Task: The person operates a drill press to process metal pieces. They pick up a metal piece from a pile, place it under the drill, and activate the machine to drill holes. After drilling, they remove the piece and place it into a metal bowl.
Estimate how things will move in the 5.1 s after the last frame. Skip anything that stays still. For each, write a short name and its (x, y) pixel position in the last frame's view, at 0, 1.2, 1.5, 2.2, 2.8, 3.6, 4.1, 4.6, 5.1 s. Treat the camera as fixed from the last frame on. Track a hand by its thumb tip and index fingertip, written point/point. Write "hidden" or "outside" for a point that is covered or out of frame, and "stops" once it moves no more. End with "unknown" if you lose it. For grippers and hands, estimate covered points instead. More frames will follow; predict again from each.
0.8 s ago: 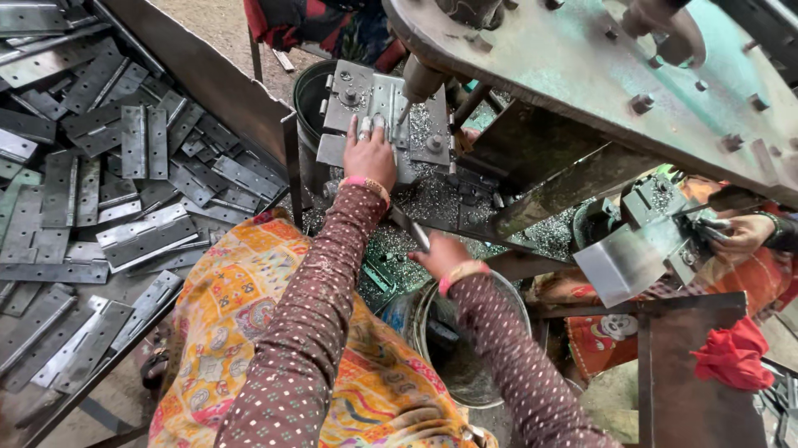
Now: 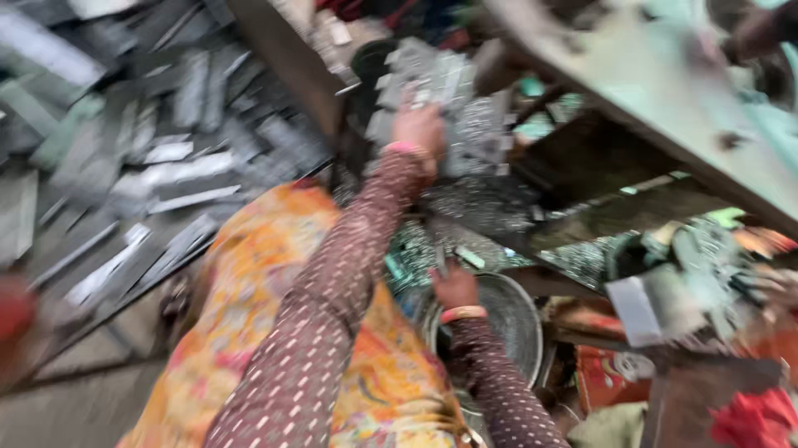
steel hinge: hidden (156, 175) (215, 166) (424, 138) (430, 137) (433, 101) (434, 99) (430, 119) (456, 151)
drill press lever handle: (438, 250) (427, 218) (430, 226) (434, 227) (441, 232) (430, 244) (435, 237) (437, 224) (451, 230)
left hand: (434, 139)/(431, 139) (162, 193)/(157, 178) (220, 179)/(224, 161) (424, 168)/(413, 156) (433, 169)/(417, 153) (439, 142)/(422, 134) (429, 134)/(418, 137) (432, 163)/(416, 157) (465, 163)/(458, 152)
right hand: (428, 269)/(442, 266) (437, 258)/(452, 263) (434, 259)/(454, 259) (427, 256)/(453, 253) (435, 258)/(452, 255) (428, 269)/(444, 271) (432, 269)/(449, 268) (447, 225)/(468, 225) (478, 216)/(501, 210)

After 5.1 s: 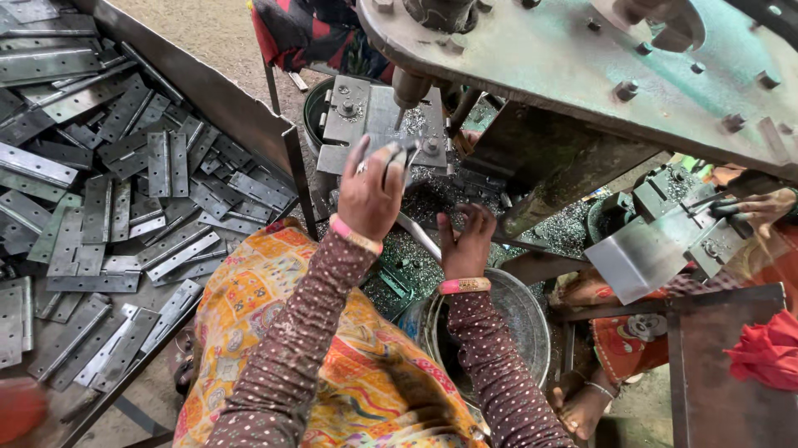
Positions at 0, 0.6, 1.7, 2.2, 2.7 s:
steel hinge: (397, 159) (381, 167) (382, 137) (387, 127) (390, 114)
drill press lever handle: (418, 234) (415, 234) (413, 254) (415, 247) (425, 237)
left hand: (407, 168)/(398, 160) (391, 191)/(370, 176) (395, 161)/(375, 137) (389, 161)/(381, 154) (392, 153)/(385, 162)
right hand: (439, 216)/(461, 206) (429, 224)/(447, 218) (413, 275)/(429, 269) (418, 271)/(436, 260) (426, 263)/(448, 251)

